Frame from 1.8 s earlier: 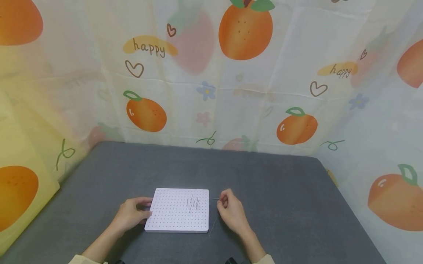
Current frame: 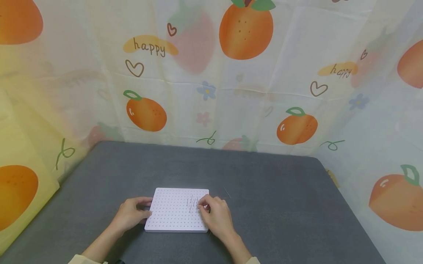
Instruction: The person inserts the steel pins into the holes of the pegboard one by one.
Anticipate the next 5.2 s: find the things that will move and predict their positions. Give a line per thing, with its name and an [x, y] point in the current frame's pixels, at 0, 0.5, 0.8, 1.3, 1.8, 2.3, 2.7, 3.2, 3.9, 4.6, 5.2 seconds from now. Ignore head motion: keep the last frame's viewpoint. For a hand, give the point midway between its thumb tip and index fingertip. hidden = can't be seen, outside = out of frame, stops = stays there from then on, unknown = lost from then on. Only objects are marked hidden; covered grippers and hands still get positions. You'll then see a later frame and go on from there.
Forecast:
steel pin: [212, 228] [212, 228] [212, 228] [212, 228] [212, 228] [212, 228] [212, 228] [212, 228] [212, 229] [213, 229] [217, 219]
right hand: [196, 205] [196, 207] [196, 207] [202, 206] [212, 206] [210, 219] [209, 222] [210, 226] [211, 227] [213, 225] [214, 217]

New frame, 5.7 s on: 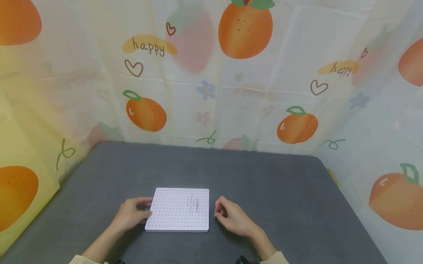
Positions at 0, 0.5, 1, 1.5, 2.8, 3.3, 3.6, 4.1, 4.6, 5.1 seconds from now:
steel pin: [215, 216] [211, 208] [207, 204] [204, 205] [200, 206] stops
right hand: [212, 212] [209, 204] [205, 201] [202, 201] [198, 204] [200, 205] [207, 200] [214, 194] stops

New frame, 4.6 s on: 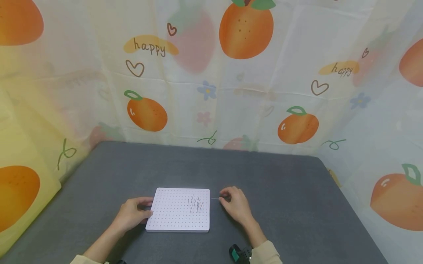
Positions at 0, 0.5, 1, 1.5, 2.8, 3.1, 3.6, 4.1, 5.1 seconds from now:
steel pin: [215, 198] [216, 198] [217, 197] [216, 199] [221, 195] [219, 194] [218, 198] [212, 203] [200, 211]
right hand: [217, 196] [217, 196] [216, 198] [216, 198] [218, 194] [216, 194] [215, 197] [209, 202] [198, 209]

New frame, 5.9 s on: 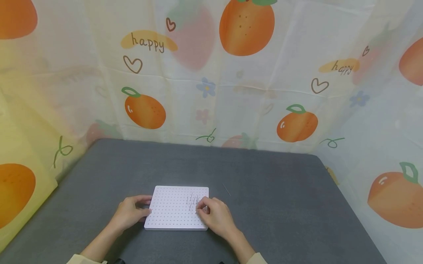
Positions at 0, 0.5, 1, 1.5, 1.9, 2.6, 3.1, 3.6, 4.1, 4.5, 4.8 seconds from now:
right hand: [195, 209] [195, 209] [200, 209] [210, 197] [219, 190] [224, 187] stops

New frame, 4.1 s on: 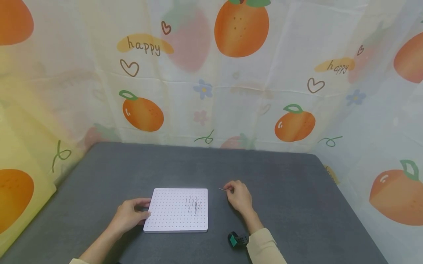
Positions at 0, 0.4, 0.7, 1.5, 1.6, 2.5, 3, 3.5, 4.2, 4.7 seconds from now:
steel pin: [224, 189] [224, 189] [224, 189] [223, 190] [223, 190] [223, 191] [219, 196] [210, 202] [203, 211] [202, 212]
right hand: [222, 189] [222, 190] [221, 190] [222, 190] [222, 190] [220, 190] [216, 194] [208, 200] [201, 208] [200, 209]

